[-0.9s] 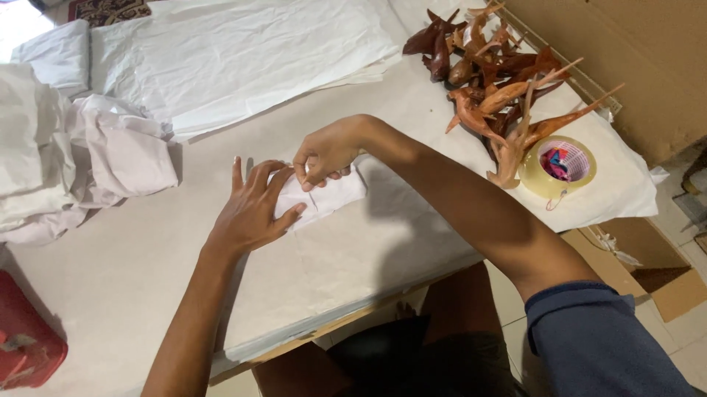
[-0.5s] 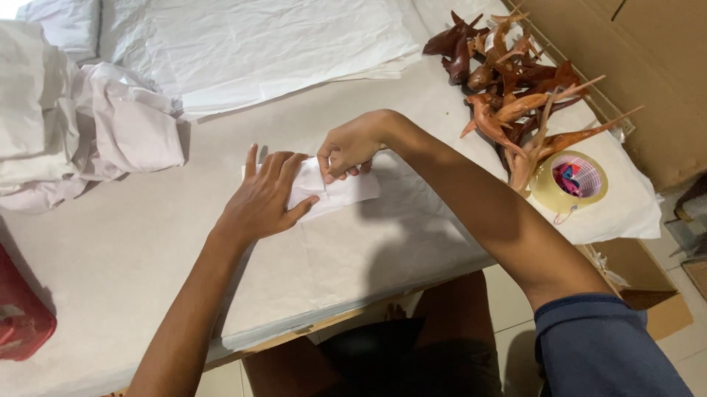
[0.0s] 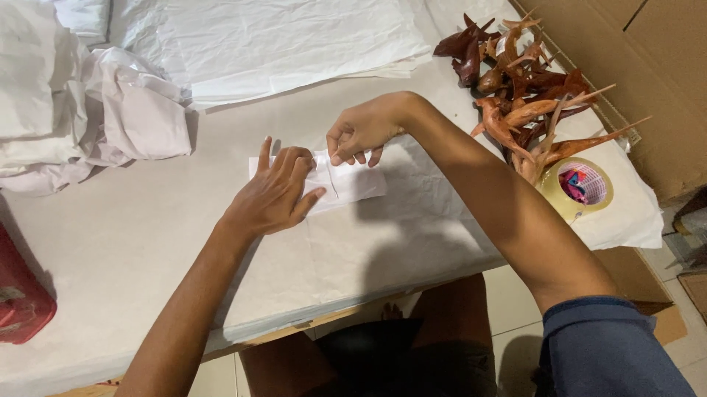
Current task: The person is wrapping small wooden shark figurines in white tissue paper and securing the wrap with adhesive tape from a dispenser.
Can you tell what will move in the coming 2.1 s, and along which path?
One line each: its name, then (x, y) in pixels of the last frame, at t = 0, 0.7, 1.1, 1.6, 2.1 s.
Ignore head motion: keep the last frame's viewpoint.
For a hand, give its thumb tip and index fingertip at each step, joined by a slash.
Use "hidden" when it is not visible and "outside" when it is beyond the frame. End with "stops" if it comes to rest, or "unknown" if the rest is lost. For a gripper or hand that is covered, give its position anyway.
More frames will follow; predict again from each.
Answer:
strip of clear adhesive tape: (328, 161) (326, 175) (326, 179) (332, 182) (336, 180)
left hand: (321, 193)/(312, 173) (316, 200)/(318, 172) (321, 203)/(318, 180) (321, 206)/(323, 185) (320, 206)/(325, 190)
right hand: (336, 165)/(338, 165) (331, 174)/(339, 180) (332, 176)/(339, 180) (333, 185)/(344, 180) (348, 169)/(365, 158)

